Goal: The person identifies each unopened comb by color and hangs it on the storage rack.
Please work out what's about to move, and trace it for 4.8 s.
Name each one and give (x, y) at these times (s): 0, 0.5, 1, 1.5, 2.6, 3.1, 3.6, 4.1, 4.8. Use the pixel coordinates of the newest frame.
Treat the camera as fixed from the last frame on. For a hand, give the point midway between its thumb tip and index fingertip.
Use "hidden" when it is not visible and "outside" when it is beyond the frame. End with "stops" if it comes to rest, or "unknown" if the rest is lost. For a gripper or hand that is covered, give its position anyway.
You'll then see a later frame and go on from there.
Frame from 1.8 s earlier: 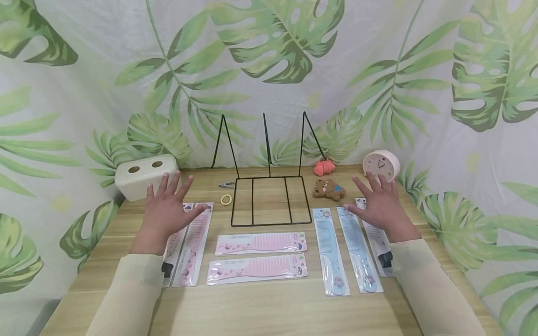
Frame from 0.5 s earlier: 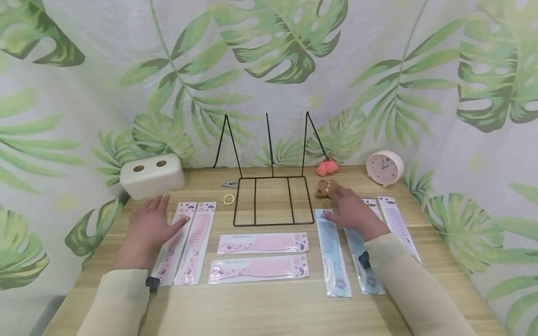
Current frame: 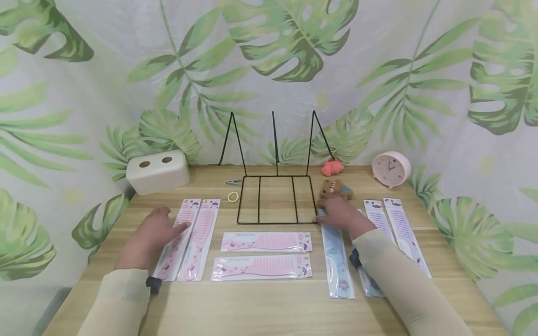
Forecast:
pink comb in clear packaging: (178, 240) (178, 240) (177, 239) (175, 239) (175, 191) (206, 199) (211, 199) (220, 187) (232, 158)
left hand: (171, 217) (172, 228) (169, 231) (163, 227) (159, 181) (191, 190) (197, 191) (204, 175) (217, 153)

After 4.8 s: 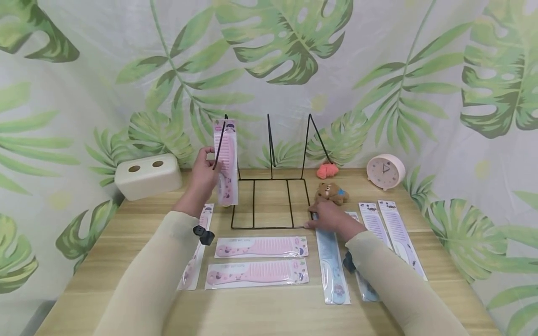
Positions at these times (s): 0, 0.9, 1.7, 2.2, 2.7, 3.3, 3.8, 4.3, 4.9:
pink comb in clear packaging: (226, 161) (229, 153) stops
pink comb in clear packaging: (198, 251) (198, 251) (198, 251) (198, 251) (197, 245) (181, 238) (182, 224) (191, 196) (208, 201)
left hand: (210, 156) (214, 156) (214, 158) (205, 182) (183, 228) (169, 223) (172, 207) (176, 189) (193, 197)

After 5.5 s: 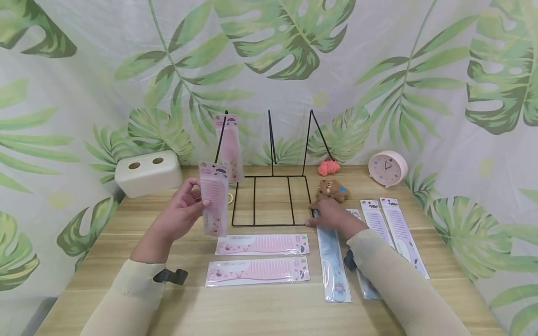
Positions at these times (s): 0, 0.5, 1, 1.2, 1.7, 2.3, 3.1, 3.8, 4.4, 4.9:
pink comb in clear packaging: (215, 199) (221, 188) (228, 161) (228, 158) (229, 152) stops
left hand: (200, 195) (204, 179) (210, 155) (211, 154) (213, 154) (213, 159) (212, 170) (237, 237) (229, 245) (229, 245)

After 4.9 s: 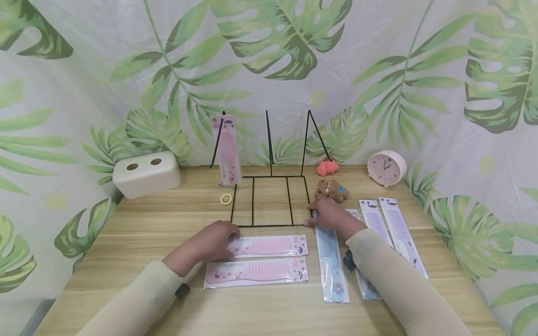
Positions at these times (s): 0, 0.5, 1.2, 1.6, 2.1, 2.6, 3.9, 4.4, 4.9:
pink comb in clear packaging: (261, 246) (261, 244) (260, 216) (225, 195) (215, 195) (213, 198) (207, 203) (208, 200) (213, 188)
left hand: (227, 246) (227, 245) (223, 227) (210, 217) (205, 216) (201, 222) (193, 225) (194, 222) (196, 208)

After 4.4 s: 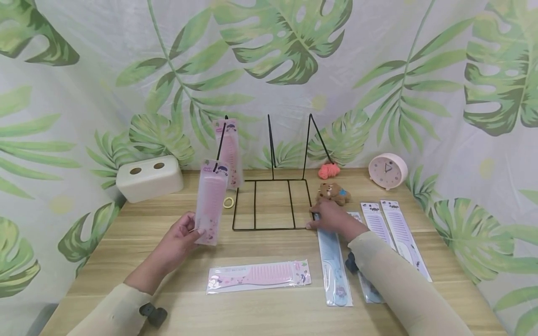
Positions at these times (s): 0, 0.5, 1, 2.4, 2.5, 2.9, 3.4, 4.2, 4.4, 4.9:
pink comb in clear packaging: (211, 203) (214, 190) (223, 173) (229, 155) stops
left hand: (197, 224) (199, 211) (209, 194) (215, 181) (215, 181) (212, 181) (226, 212) (244, 275) (244, 275) (248, 260)

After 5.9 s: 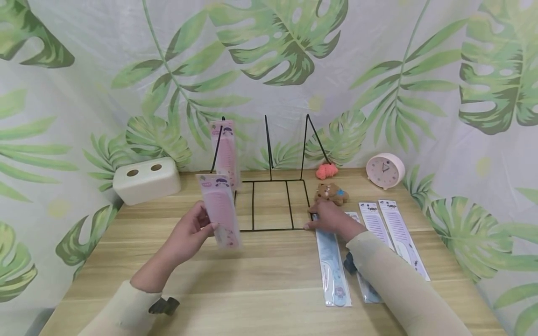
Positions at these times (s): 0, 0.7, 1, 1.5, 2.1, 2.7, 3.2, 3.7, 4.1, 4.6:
pink comb in clear packaging: (221, 210) (218, 208) (218, 207) (220, 194) (225, 172) (225, 161) stops
left hand: (209, 216) (206, 213) (206, 213) (205, 201) (208, 176) (211, 173) (212, 176) (212, 178) (210, 181) (224, 215)

